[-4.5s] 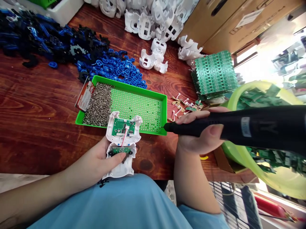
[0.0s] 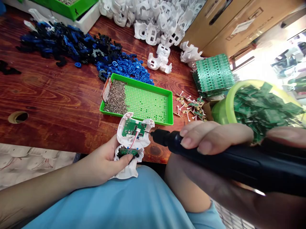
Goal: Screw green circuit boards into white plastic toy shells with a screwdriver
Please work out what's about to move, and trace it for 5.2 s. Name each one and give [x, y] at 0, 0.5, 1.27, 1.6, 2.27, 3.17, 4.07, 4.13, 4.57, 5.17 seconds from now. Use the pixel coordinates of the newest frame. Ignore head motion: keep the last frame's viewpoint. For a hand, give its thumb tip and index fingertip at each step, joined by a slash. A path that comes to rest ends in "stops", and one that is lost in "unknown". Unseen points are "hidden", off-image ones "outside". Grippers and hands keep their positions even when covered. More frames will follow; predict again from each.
black electric screwdriver: hidden hidden [228, 173] [224, 174] [233, 153] [241, 101] [248, 121] [249, 123] [241, 103] [236, 103]
white toy shell with green circuit boards: [131, 145] [131, 146] [130, 149] [129, 151] [131, 143] [128, 129] [122, 134] [121, 133] [124, 133] [126, 132]
left hand: [135, 152]/[139, 139] [134, 154]/[138, 140] [133, 155]/[136, 129] [131, 157]/[135, 130] [134, 151]/[137, 135] [136, 135]/[134, 126] [130, 141]/[131, 130] [129, 140]/[130, 130] [133, 138]/[134, 127] [135, 137]/[135, 128]

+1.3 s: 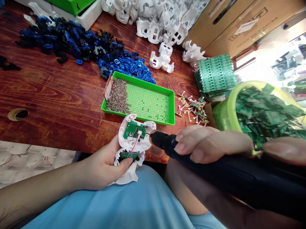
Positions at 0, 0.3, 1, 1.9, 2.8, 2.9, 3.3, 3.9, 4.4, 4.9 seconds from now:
black electric screwdriver: hidden [234, 177] [244, 156] [247, 103] [254, 123] [255, 124] [246, 104] [242, 104] [223, 170] hidden
white toy shell with green circuit boards: [132, 149] [131, 150] [133, 143] [130, 129] [124, 133] [123, 133] [126, 132] [128, 131] [129, 135] [129, 138]
left hand: [135, 155]/[138, 128] [133, 157]/[137, 129] [136, 150]/[139, 134] [138, 135]/[135, 125] [132, 140]/[133, 130] [131, 139]/[132, 129] [136, 138]/[136, 127] [137, 137]/[137, 127] [135, 140]/[136, 127] [135, 142]/[136, 125]
right hand: [194, 160]/[203, 162] [175, 167]/[207, 170] unknown

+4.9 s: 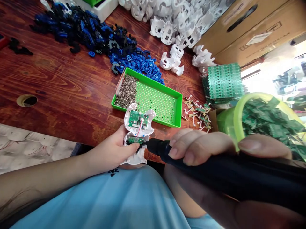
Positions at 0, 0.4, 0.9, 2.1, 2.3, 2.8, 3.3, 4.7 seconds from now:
black electric screwdriver: hidden hidden [257, 154] [258, 101] [257, 100] [264, 103] hidden hidden
white toy shell with green circuit boards: [137, 135] [135, 137] [135, 134] [134, 131] stops
left hand: [144, 140]/[145, 123] [142, 142]/[142, 125] [142, 141]/[143, 132] [142, 143]/[140, 130] [142, 143]/[140, 128] [143, 141]/[141, 126] [144, 142]/[144, 125] [142, 137]/[142, 124]

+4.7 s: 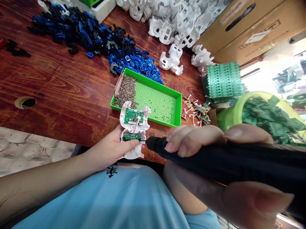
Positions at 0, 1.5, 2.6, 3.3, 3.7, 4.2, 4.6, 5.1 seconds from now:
black electric screwdriver: hidden [258, 161] [255, 95] [262, 117] hidden hidden hidden [255, 96]
white toy shell with green circuit boards: [133, 130] [134, 137] [138, 145] [138, 149] [137, 151] [137, 153] [139, 151] [139, 149]
left hand: [141, 138]/[141, 125] [142, 147]/[142, 134] [144, 143]/[147, 135] [145, 156]/[148, 140] [145, 157]/[148, 137] [143, 160]/[142, 129] [144, 162]/[148, 141] [142, 167]/[145, 144]

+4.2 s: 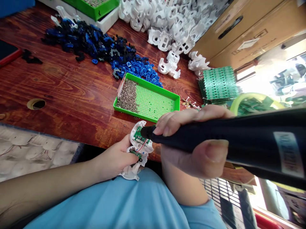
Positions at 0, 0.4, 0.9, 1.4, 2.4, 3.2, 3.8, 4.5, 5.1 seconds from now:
black electric screwdriver: [237, 141] [246, 135] [243, 95] [243, 94] [246, 153] [222, 175] [217, 182] hidden [232, 156]
white toy shell with green circuit boards: [138, 150] [140, 149] [140, 146] [141, 146] [137, 143] [133, 142] stops
left hand: [144, 157]/[143, 128] [145, 158]/[148, 140] [143, 162]/[145, 142] [146, 160]/[146, 141] [138, 161]/[141, 136] [139, 157]/[139, 131] [136, 159]/[137, 131] [138, 158]/[137, 134] [139, 159]/[139, 136]

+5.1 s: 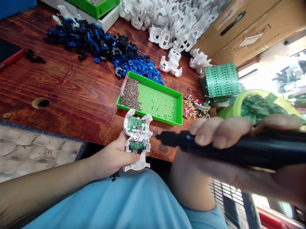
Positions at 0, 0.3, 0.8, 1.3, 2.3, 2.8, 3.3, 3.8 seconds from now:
black electric screwdriver: [241, 149] [255, 97] [251, 87] [244, 85] hidden hidden hidden outside
white toy shell with green circuit boards: [137, 140] [136, 140] [142, 138] [143, 137] hidden [137, 143] [138, 153] [142, 185]
left hand: [144, 156]/[143, 134] [143, 154]/[143, 136] [147, 149]/[147, 133] [150, 149]/[148, 134] unknown

